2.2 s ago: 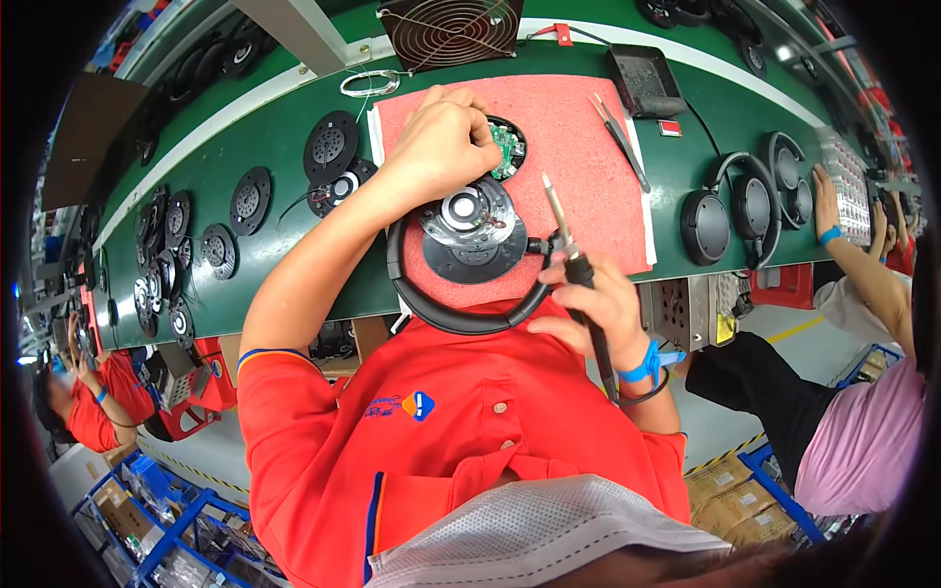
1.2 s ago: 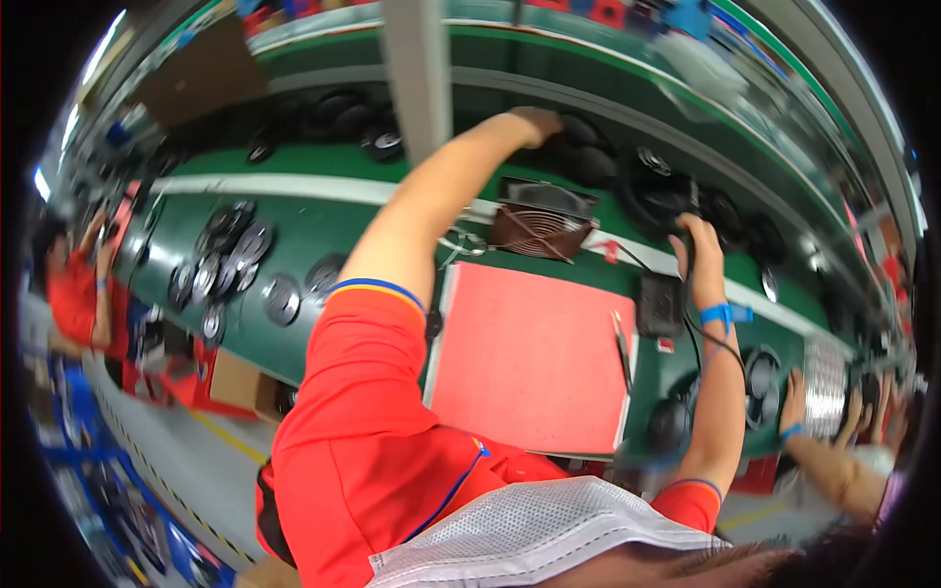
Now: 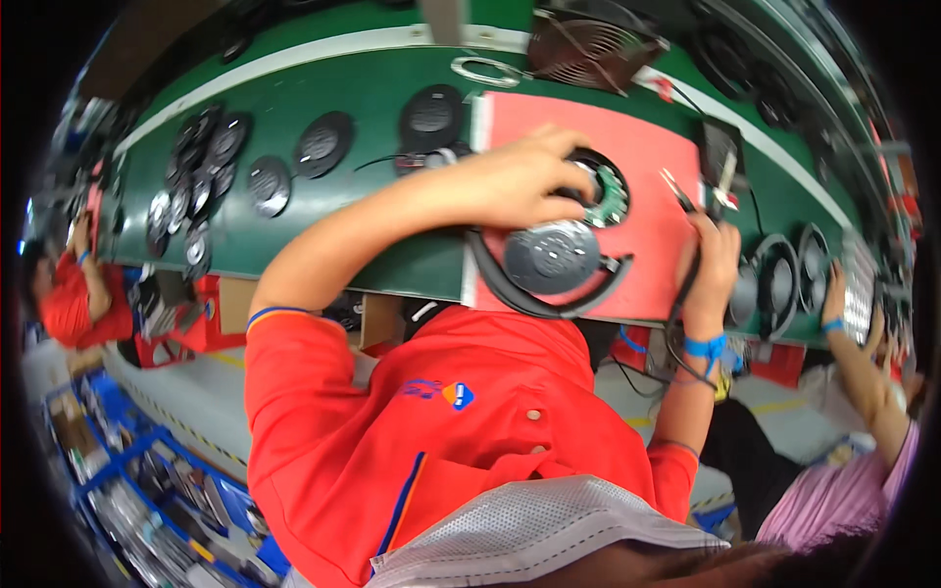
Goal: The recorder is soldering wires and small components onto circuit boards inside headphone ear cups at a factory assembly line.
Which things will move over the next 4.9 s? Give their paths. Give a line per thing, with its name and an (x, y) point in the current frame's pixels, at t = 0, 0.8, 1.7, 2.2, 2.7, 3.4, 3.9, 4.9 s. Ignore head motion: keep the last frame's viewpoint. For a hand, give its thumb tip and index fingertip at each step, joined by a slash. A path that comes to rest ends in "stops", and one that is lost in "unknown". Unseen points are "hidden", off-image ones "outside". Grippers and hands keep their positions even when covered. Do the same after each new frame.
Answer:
soldering iron: (715, 215) (609, 149) (638, 148) (623, 130) (602, 148) (608, 195) (592, 199) (590, 199)
black headphones with open ear cup: (551, 238) (541, 221) (536, 226) (536, 226) (525, 225) (516, 216) stops
round black speaker plate: (429, 159) (369, 162) (494, 247) (491, 242) stops
left hand: (572, 217)/(585, 193) (390, 157)/(387, 151) (562, 182)/(563, 178) (566, 167)/(567, 171) (536, 161)/(529, 157) (525, 159)/(520, 156) unknown
right hand: (697, 240)/(695, 219) (604, 196)/(593, 171) (595, 192)/(611, 172) (581, 177)/(598, 155) (574, 190)/(581, 163) (624, 215)/(607, 205) (602, 203)/(592, 209) (605, 203)/(593, 207)

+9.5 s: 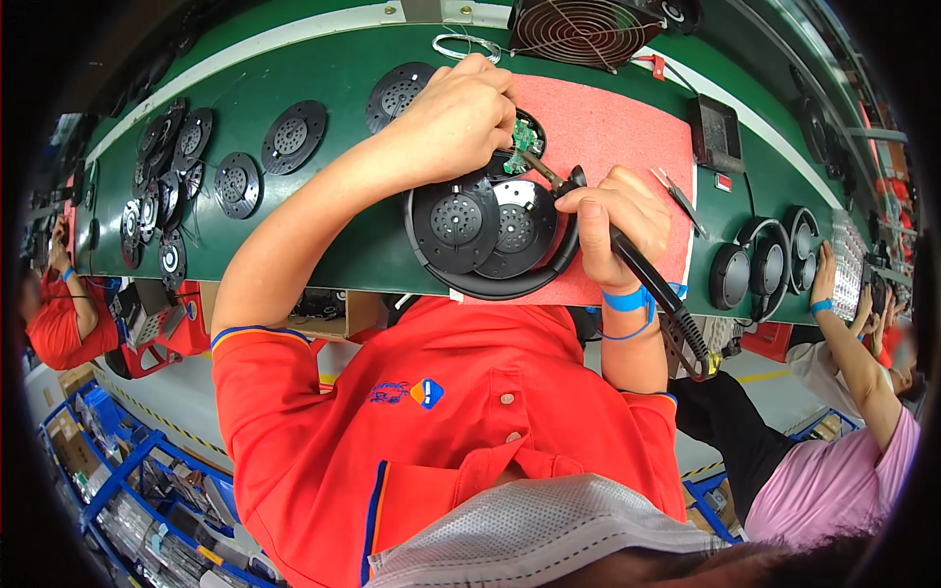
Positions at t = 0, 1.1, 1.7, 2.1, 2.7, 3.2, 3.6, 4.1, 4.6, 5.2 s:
soldering iron: (569, 193) (592, 241) (794, 210) (801, 104) (745, 228) (635, 180) (631, 169) (589, 130) (606, 232) (619, 247)
black headphones with open ear cup: (494, 206) (494, 206) (764, 145) (780, 86) hidden hidden hidden hidden hidden hidden
black headphones with open ear cup: hidden hidden outside outside (534, 216) (533, 225) (537, 221) (516, 214) (514, 211) (531, 206)
round black speaker plate: hidden (450, 224) (742, 134) hidden hidden hidden hidden hidden hidden hidden
right hand: (584, 193)/(572, 201) (553, 307)/(562, 259) (756, 225)/(773, 221) (782, 116)/(794, 104) (713, 253)/(725, 238) (601, 223)/(611, 197) (600, 213)/(611, 187) (574, 190)/(572, 157) (578, 261)/(583, 251) (578, 294)/(594, 270)

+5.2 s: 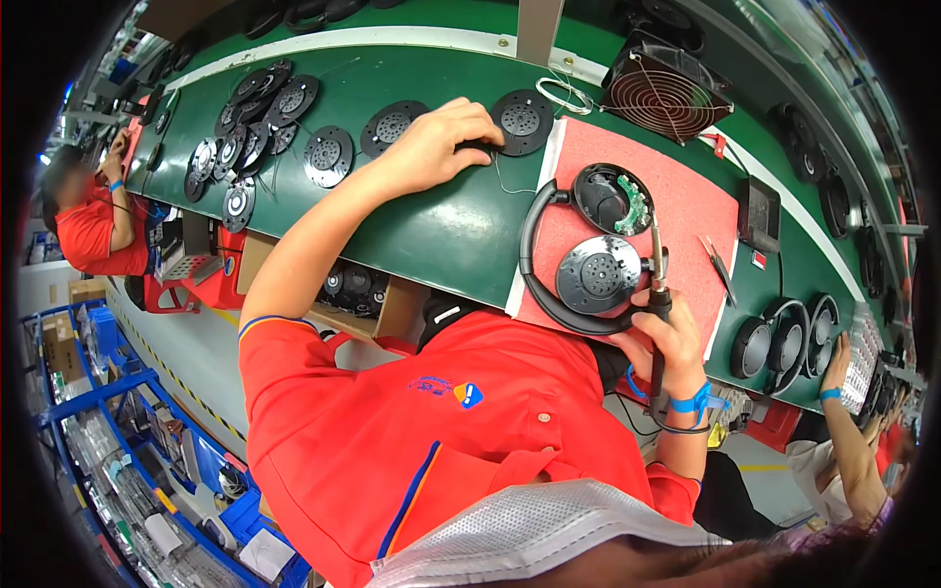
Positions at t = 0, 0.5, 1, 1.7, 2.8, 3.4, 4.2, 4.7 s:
soldering iron: (660, 301) (668, 298) (670, 298) (669, 299) (693, 202) (694, 215) (691, 234) (702, 240)
black headphones with open ear cup: (591, 250) (591, 252) (593, 252) (593, 252) (605, 258) (612, 228) (587, 243) (587, 243)
round black speaker plate: (520, 121) (520, 121) (528, 124) (525, 126) (582, 294) (598, 238) (557, 233) (558, 234)
left hand: (485, 160)/(491, 146) (491, 159)/(491, 153) (491, 157)/(490, 152) (485, 159)/(485, 154) (645, 229)/(643, 227) (659, 179)/(650, 190) (608, 194)/(605, 186) (606, 203)/(606, 194)
right hand: (614, 339)/(636, 316) (616, 336)/(648, 312) (615, 336)/(647, 311) (614, 335)/(647, 314) (649, 233)/(672, 216) (651, 237)/(676, 216) (654, 255)/(667, 238) (712, 275)/(696, 248)

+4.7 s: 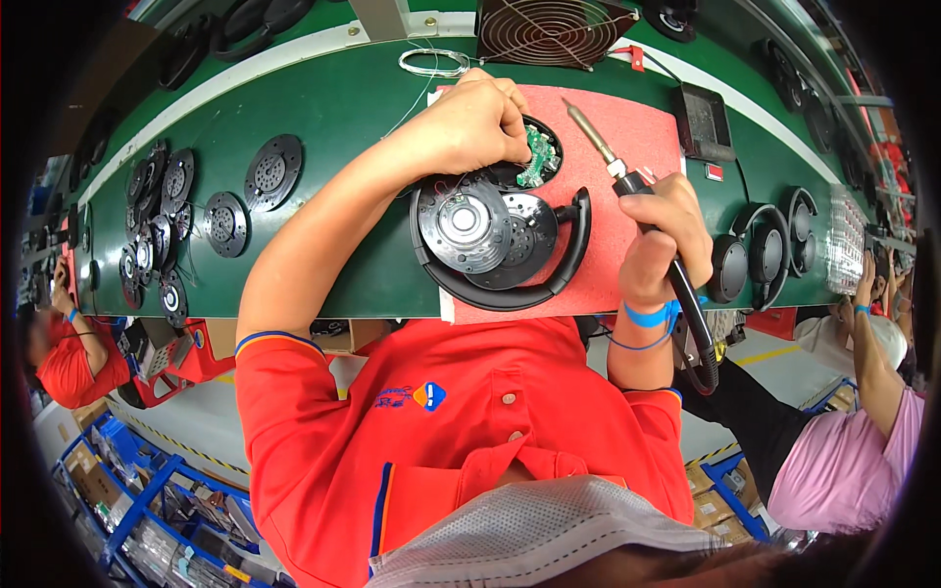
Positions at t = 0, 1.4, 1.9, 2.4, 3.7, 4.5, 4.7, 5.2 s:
soldering iron: (631, 187) (603, 120) (592, 118) (623, 161) (591, 203) (605, 198) stops
left hand: (517, 159)/(515, 148) (541, 161)/(530, 160) (535, 152)/(532, 155) (514, 151)/(511, 144) stops
right hand: (651, 231)/(627, 194) (560, 169)/(585, 125) (544, 175)/(565, 131) (624, 189)/(620, 162) (611, 201)/(596, 209) (630, 202)/(609, 206) stops

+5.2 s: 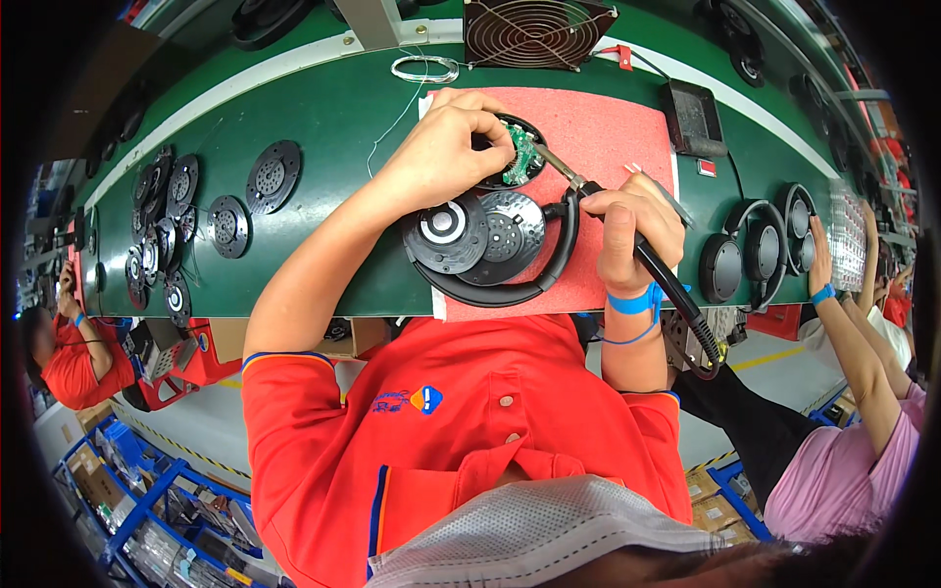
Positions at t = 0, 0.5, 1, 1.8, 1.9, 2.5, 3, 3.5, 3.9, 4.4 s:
soldering iron: (593, 193) (580, 199) (576, 197) (578, 197) (579, 196) (573, 194) (579, 193) (580, 197) (580, 198) (571, 198)
right hand: (612, 199)/(595, 204) (594, 198)/(584, 210) (592, 194)/(577, 205) (596, 196)/(582, 205) (595, 196)/(581, 205) (585, 193)/(574, 203) (594, 195)/(582, 206) (598, 198)/(585, 209) (596, 199)/(584, 209) (585, 198)/(574, 208)

